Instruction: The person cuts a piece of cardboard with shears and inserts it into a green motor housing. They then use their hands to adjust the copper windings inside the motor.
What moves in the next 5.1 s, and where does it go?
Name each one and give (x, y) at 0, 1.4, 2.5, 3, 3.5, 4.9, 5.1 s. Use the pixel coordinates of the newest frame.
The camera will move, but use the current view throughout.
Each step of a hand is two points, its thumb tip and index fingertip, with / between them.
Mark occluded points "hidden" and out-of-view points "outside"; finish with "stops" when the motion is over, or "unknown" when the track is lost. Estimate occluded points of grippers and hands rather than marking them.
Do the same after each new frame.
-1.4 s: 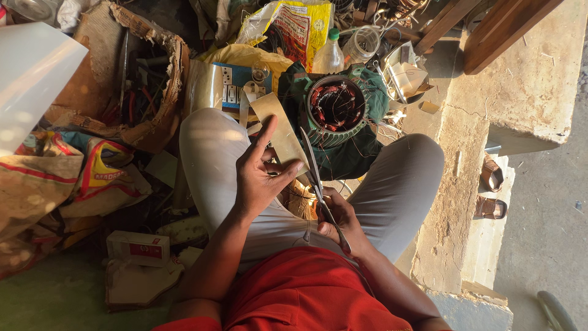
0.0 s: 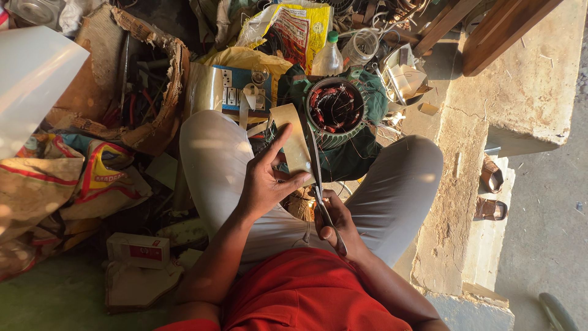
large metal shears: (319, 190) (326, 188) (343, 184) (341, 187) (334, 186) (333, 178) (344, 169)
brown cardboard strip: (292, 140) (303, 154) (312, 170) (312, 166) (312, 187) (295, 179) (324, 185)
left hand: (308, 177)/(288, 124) (315, 187)/(297, 138) (317, 181)/(313, 157) (317, 178)/(313, 165) (321, 181)/(323, 167) (286, 160)/(288, 151) (318, 188)/(322, 175)
right hand: (327, 234)/(313, 197) (333, 232)/(315, 199) (330, 215)/(342, 182) (330, 225)/(336, 179) (316, 230)/(334, 180) (322, 202)/(333, 177) (329, 194)/(344, 171)

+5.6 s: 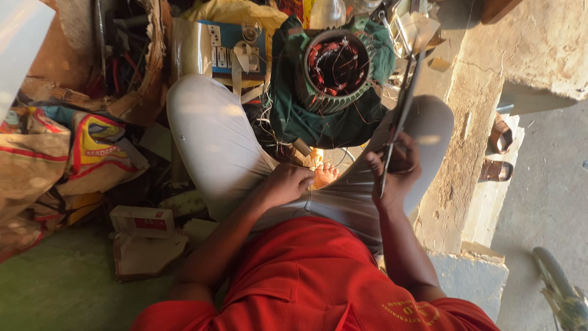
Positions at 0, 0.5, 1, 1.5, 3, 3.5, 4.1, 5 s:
large metal shears: (394, 133) (410, 127) (408, 134) (392, 129) (396, 169) (420, 194) (352, 186) (338, 188)
brown cardboard strip: hidden hidden hidden hidden (329, 197) (309, 208) (258, 161) (267, 162)
left hand: (308, 185)/(310, 183) (320, 144)/(319, 140) (306, 129)/(303, 129) (309, 132)/(306, 133) (315, 196)/(304, 164) (295, 197)/(268, 161) (288, 170)/(287, 158) (295, 169)/(295, 158)
right hand: (367, 155)/(393, 135) (380, 145)/(410, 128) (379, 155)/(408, 138) (367, 151)/(394, 131) (362, 202)/(389, 168) (347, 227)/(376, 192) (320, 239)/(352, 165) (322, 253)/(337, 171)

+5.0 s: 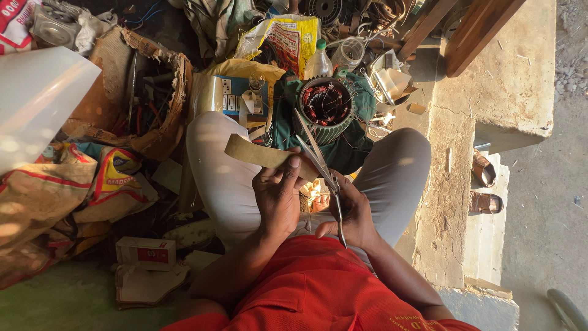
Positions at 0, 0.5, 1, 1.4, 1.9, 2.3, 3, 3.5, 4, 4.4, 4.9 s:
large metal shears: (331, 182) (361, 165) (393, 156) (364, 164) (366, 160) (340, 168) (330, 187) (332, 187) (332, 187) (330, 182) (328, 178)
brown cardboard strip: (270, 157) (315, 163) (324, 169) (307, 175) (308, 163) (293, 157) (272, 155) (281, 153) (280, 153) (286, 150) (286, 143)
left hand: (294, 162)/(293, 154) (320, 176)/(322, 169) (300, 166)/(301, 159) (313, 175)/(303, 166) (299, 173)/(315, 163) (312, 176)/(303, 154) (301, 181)/(280, 154) (305, 181)/(285, 153) (305, 180)/(286, 152) (309, 177)/(291, 147) (310, 174)/(295, 144)
right hand: (319, 236)/(329, 170) (334, 198)/(358, 159) (346, 181)/(370, 158) (327, 191)/(346, 166) (334, 191)/(349, 166) (329, 217)/(336, 162) (329, 241)/(326, 171) (333, 241)/(327, 172) (333, 240)/(327, 171) (327, 230)/(328, 168) (320, 219)/(322, 166)

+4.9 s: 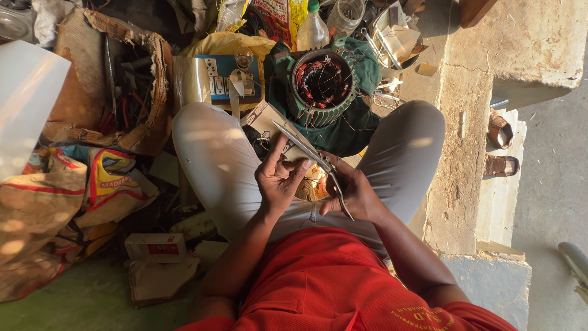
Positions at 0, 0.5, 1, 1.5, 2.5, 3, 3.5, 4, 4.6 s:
large metal shears: (326, 167) (325, 168) (326, 169) (326, 172) (323, 171) (333, 166) (466, 139) hidden hidden
brown cardboard strip: (277, 133) (278, 135) (285, 136) (289, 147) (289, 150) (284, 152) (268, 101) (302, 27) (321, 46)
left hand: (307, 165)/(287, 133) (307, 165)/(286, 133) (313, 169)/(295, 138) (297, 160)/(277, 134) (301, 165)/(280, 140) (292, 158)/(264, 131) (271, 97)/(255, 70) (302, 38)/(299, 10) (317, 46)/(316, 33)
right hand: (319, 213)/(319, 153) (321, 218)/(319, 151) (321, 221)/(320, 154) (318, 223)/(320, 156) (317, 223)/(317, 157) (327, 213)/(328, 154) (433, 145)/(459, 132) (357, 190)/(362, 180) (451, 87)/(461, 77)

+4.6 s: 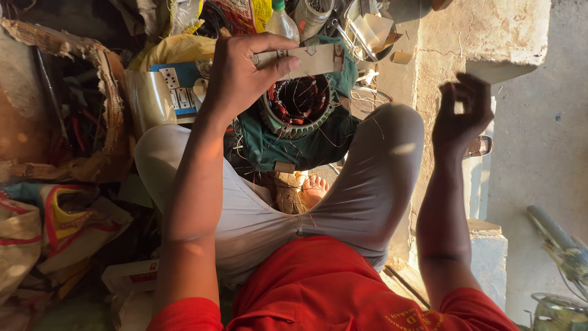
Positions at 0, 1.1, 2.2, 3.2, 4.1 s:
brown cardboard strip: (301, 62) (415, 5) (300, 50) (307, 63) (305, 60)
left hand: (297, 63)/(294, 46) (293, 32)/(293, 31) (300, 137)/(312, 123) (290, 56)/(294, 48) (290, 57)/(294, 46)
right hand: (444, 84)/(456, 74) (393, 19)/(406, 10) (315, 60)/(314, 56) (323, 70)/(320, 57) (313, 67)/(315, 58)

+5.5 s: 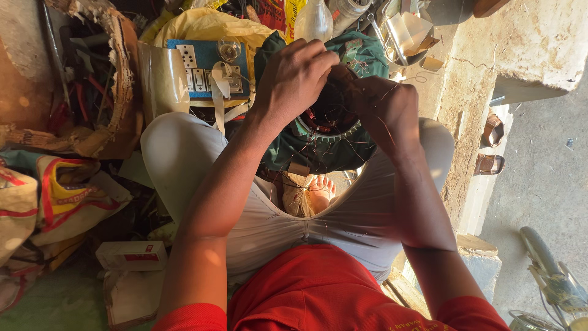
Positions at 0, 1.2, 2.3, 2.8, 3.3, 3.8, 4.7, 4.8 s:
left hand: (327, 66)/(330, 59) (328, 73)/(326, 68) (328, 72)/(331, 71) (324, 68)/(330, 66) (330, 76)/(333, 73) (332, 75)/(333, 71) (343, 74)/(347, 73) (345, 71)/(347, 71)

